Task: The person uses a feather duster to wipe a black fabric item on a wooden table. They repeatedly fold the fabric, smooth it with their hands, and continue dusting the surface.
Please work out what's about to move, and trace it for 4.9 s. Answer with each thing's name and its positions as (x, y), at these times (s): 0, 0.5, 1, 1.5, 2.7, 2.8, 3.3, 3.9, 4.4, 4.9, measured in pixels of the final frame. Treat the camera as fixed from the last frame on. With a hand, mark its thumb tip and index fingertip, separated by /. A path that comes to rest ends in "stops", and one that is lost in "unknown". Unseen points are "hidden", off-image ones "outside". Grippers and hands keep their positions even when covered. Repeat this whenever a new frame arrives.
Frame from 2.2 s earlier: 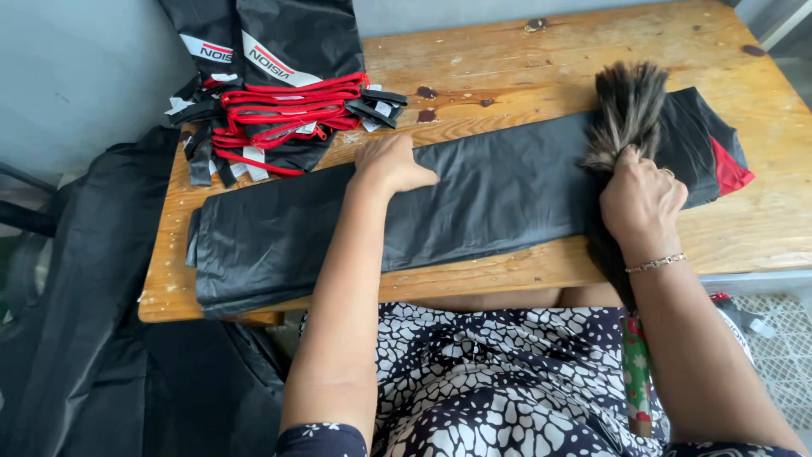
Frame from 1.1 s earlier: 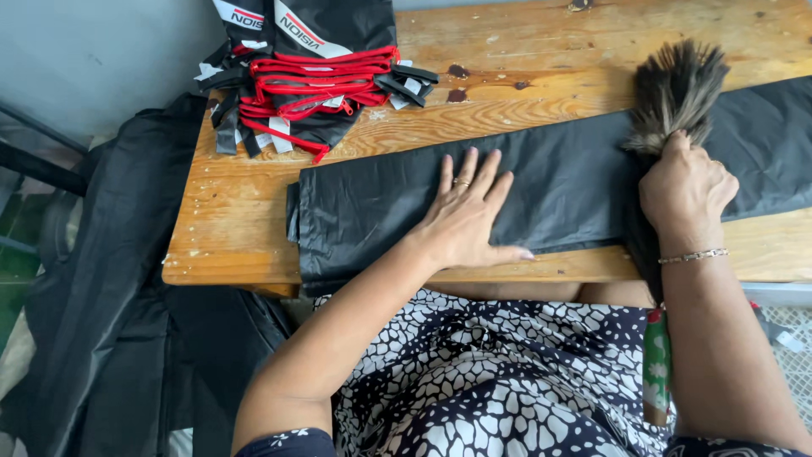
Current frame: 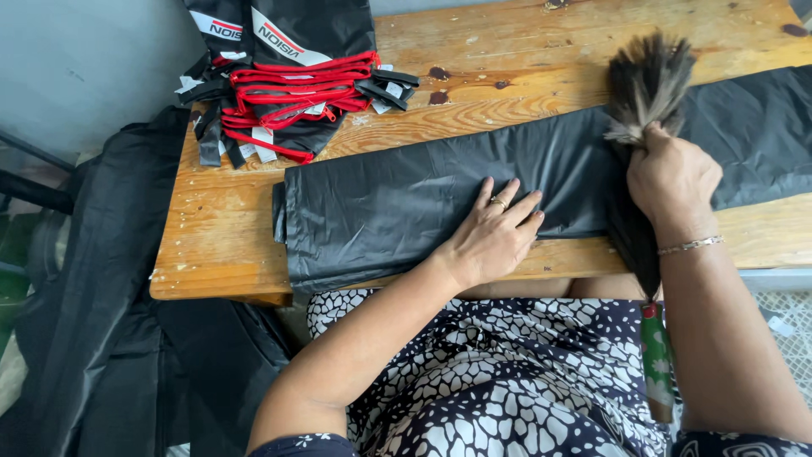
feather duster with green handle: (638, 206) (623, 207) (488, 254) (492, 243) (586, 222) (517, 247) (603, 205) stops
left hand: (532, 237)/(540, 217) (480, 205)/(477, 182) (458, 200)/(432, 152) (464, 197)/(425, 150) (455, 195)/(415, 151) (452, 196)/(409, 151) (459, 193)/(423, 153) (480, 202)/(438, 173) (480, 203)/(438, 171) (467, 198)/(434, 169)
right hand: (645, 151)/(646, 150) (625, 130)/(640, 151) (466, 224)/(471, 224) (462, 201)/(474, 207) (587, 165)/(586, 175) (508, 200)/(501, 203) (593, 154)/(593, 133) (603, 143)/(599, 124) (598, 146)/(601, 124) (591, 152)/(603, 126)

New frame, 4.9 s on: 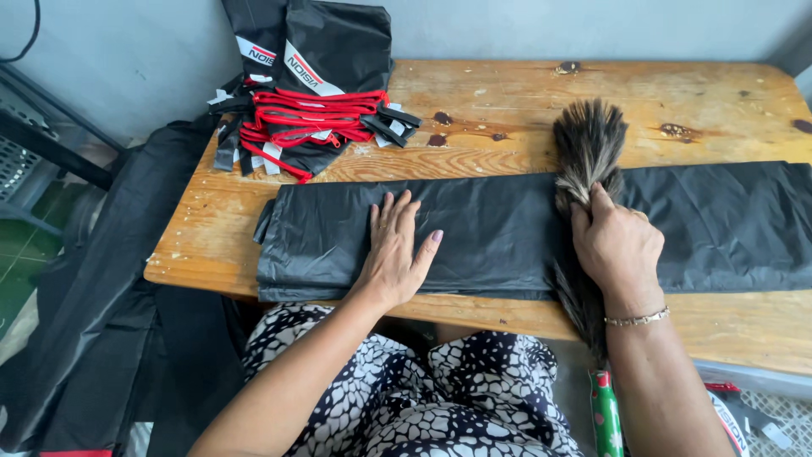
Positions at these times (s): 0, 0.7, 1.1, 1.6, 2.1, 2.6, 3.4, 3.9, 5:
feather duster with green handle: (586, 264) (575, 254) (574, 256) (542, 263) (584, 271) (513, 279) (641, 208) (697, 209) (542, 251)
long folded black fabric cover: (538, 235) (538, 235) (538, 235) (538, 235) (538, 235) (538, 235) (532, 237) (512, 171) (521, 229)
left hand: (439, 236)/(417, 204) (455, 255)/(420, 202) (458, 264)/(423, 206) (456, 229)/(430, 195) (446, 225)/(424, 172) (424, 230)/(405, 180) (384, 220)/(363, 199) (355, 174)/(353, 159) (448, 188)/(429, 178)
right hand: (575, 212)/(593, 189) (559, 222)/(576, 195) (556, 227)/(573, 198) (525, 229)/(532, 200) (593, 230)/(600, 214) (499, 256)/(502, 220) (604, 213)/(606, 180) (674, 182)/(693, 166) (509, 204)/(524, 190)

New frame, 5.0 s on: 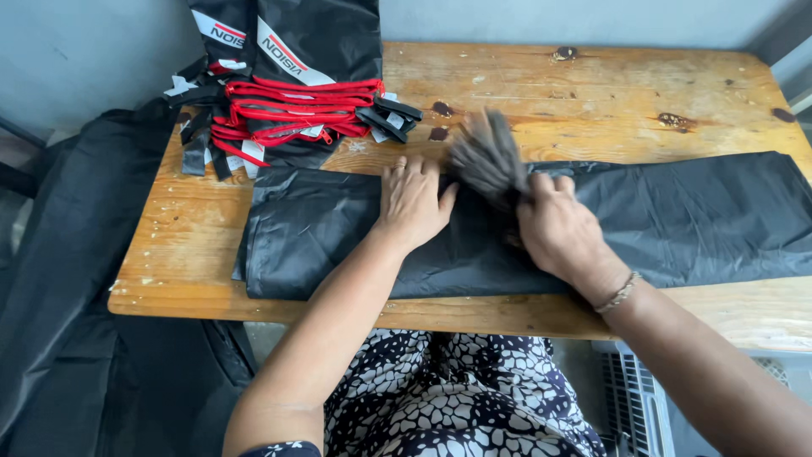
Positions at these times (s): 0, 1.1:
feather duster with green handle: (556, 251) (583, 258)
left hand: (456, 189)/(433, 177) (455, 196)/(432, 195)
right hand: (521, 204)/(533, 188) (580, 194)/(579, 200)

